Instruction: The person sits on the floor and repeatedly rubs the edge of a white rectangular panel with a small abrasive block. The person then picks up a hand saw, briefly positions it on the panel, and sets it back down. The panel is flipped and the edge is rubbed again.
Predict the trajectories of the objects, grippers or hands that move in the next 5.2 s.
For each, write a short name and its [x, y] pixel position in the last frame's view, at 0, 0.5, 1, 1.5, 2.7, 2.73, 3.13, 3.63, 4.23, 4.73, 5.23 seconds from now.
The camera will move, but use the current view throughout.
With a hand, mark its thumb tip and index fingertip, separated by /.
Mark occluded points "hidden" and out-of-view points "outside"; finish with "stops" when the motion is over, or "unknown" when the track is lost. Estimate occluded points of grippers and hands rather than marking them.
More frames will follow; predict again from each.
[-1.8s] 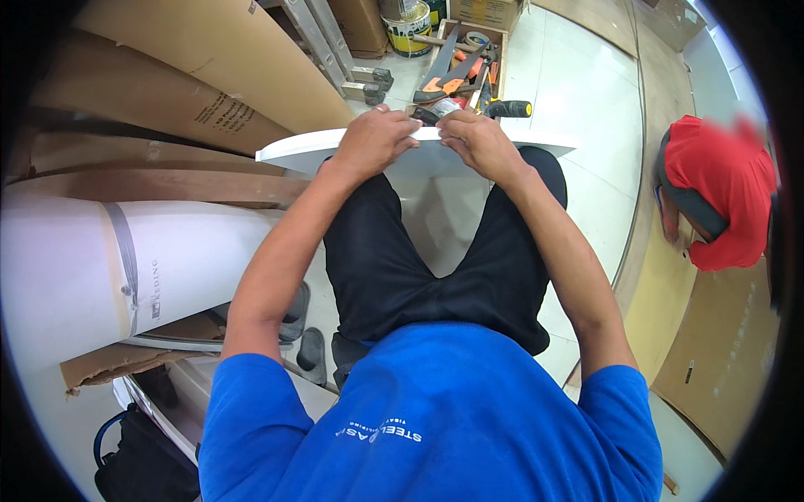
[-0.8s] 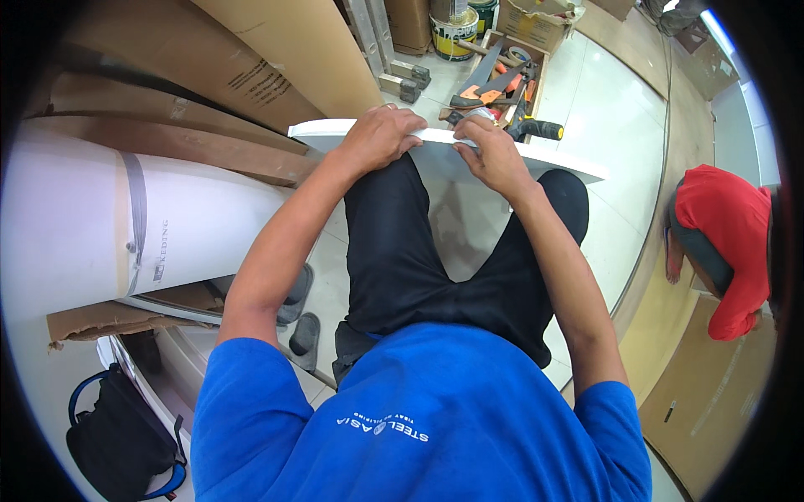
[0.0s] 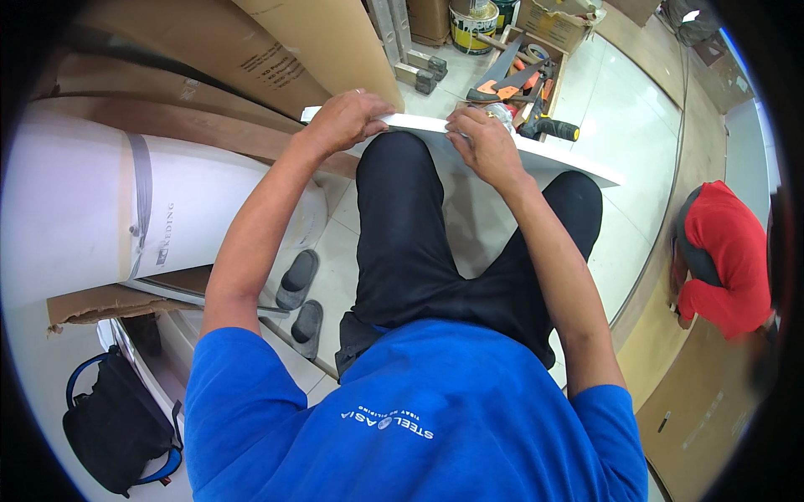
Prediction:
white rectangular panel with wood-grain face: [452, 151] [448, 149] [438, 152] [442, 147] [484, 143] [486, 144] [484, 143] [480, 153] [481, 146] [467, 146] [463, 147]
left hand: [383, 125]/[390, 110] [381, 125]/[388, 111] [379, 126]/[384, 110] [325, 121]/[332, 103] [326, 103]/[316, 91] [325, 102]/[316, 90] [324, 105]/[313, 93] [570, 168]/[586, 131] [498, 118]/[488, 84] [371, 82]/[359, 57] [291, 90]/[311, 98]
right hand: [451, 135]/[451, 129] [451, 134]/[452, 128] [405, 126]/[401, 119] [406, 124]/[403, 118] [597, 162]/[601, 150] [606, 165]/[610, 152] [608, 164]/[611, 158] [595, 158]/[606, 145] [615, 159]/[599, 156] [621, 157]/[601, 153] [622, 158]/[601, 153]

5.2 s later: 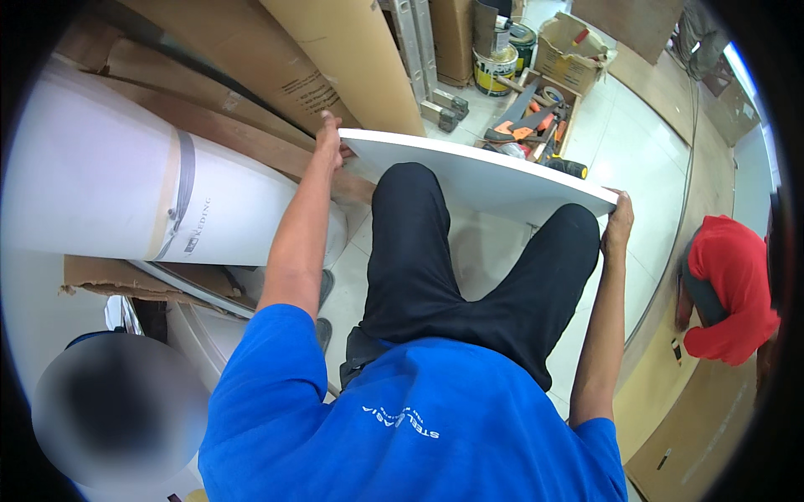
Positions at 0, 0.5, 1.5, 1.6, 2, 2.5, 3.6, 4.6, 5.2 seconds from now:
white rectangular panel with wood-grain face: [477, 182] [479, 181] [491, 187] [492, 185] [498, 176] [500, 173] [502, 179] [482, 181] [482, 183]
left hand: [325, 115]/[342, 126] [343, 128]/[341, 132] [478, 167]/[479, 165] [481, 167]/[482, 164] [489, 159]/[488, 139] [496, 141]/[485, 128] [480, 161]/[483, 147] [423, 124]/[418, 103] [312, 122]/[335, 129]
right hand: [624, 193]/[605, 190] [628, 196]/[609, 189] [520, 183]/[522, 173] [519, 185]/[524, 171] [625, 165]/[628, 157] [636, 204]/[633, 198] [594, 196]/[599, 182] [610, 193]/[610, 195] [626, 205]/[613, 196]

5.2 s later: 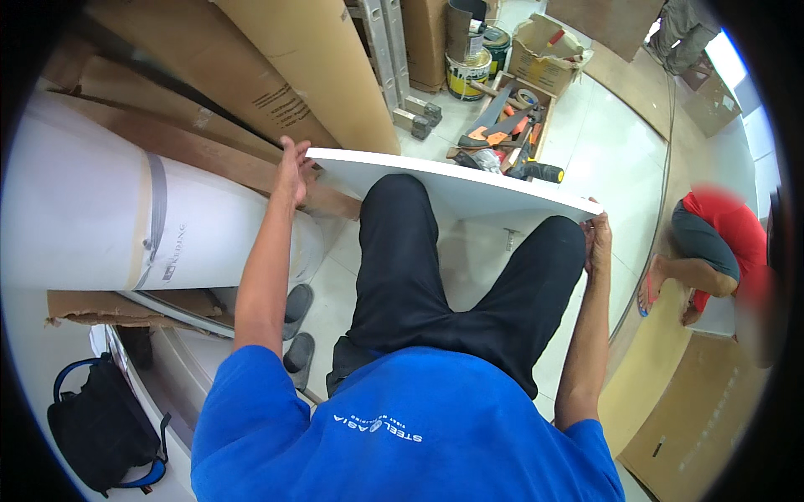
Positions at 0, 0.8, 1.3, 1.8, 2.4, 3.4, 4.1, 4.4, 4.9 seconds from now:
white rectangular panel with wood-grain face: [457, 193] [513, 162] [453, 237] [459, 229] [461, 227] [465, 210] [517, 237] [530, 251] [535, 250]
left hand: [283, 137]/[307, 142] [303, 102]/[326, 94] [278, 195]/[292, 157] [314, 204]/[317, 170] [320, 208]/[315, 185] [461, 303]/[471, 248] [379, 290]/[399, 246] [366, 268]/[392, 237] [365, 267]/[395, 235]
right hand: [605, 208]/[591, 198] [669, 204]/[655, 188] [645, 296]/[658, 259] [635, 301]/[639, 288] [638, 305]/[641, 299] [632, 303]/[632, 305] [650, 307]/[639, 280] [610, 366]/[618, 333] [598, 350]/[617, 327]

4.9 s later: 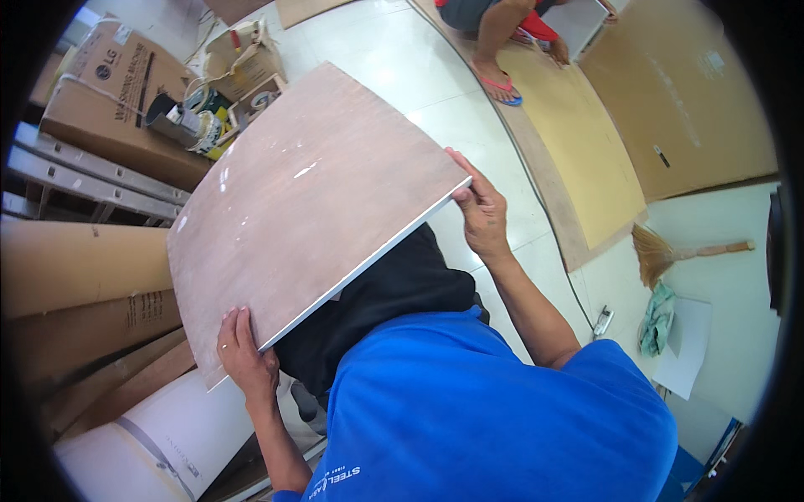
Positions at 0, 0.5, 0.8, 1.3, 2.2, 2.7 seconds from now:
white rectangular panel with wood-grain face: [305, 207] [269, 228] [245, 235] [241, 207] [268, 211] [252, 227]
left hand: [259, 345]/[243, 309] [239, 340]/[229, 300] [214, 308]/[208, 282] [196, 235]/[191, 220] [231, 242]/[224, 222] [267, 141]/[242, 135]
right hand: [452, 191]/[453, 152] [381, 217]/[354, 179] [325, 183]/[306, 166] [268, 139]/[272, 118] [285, 177]/[284, 158] [284, 144]/[299, 141]

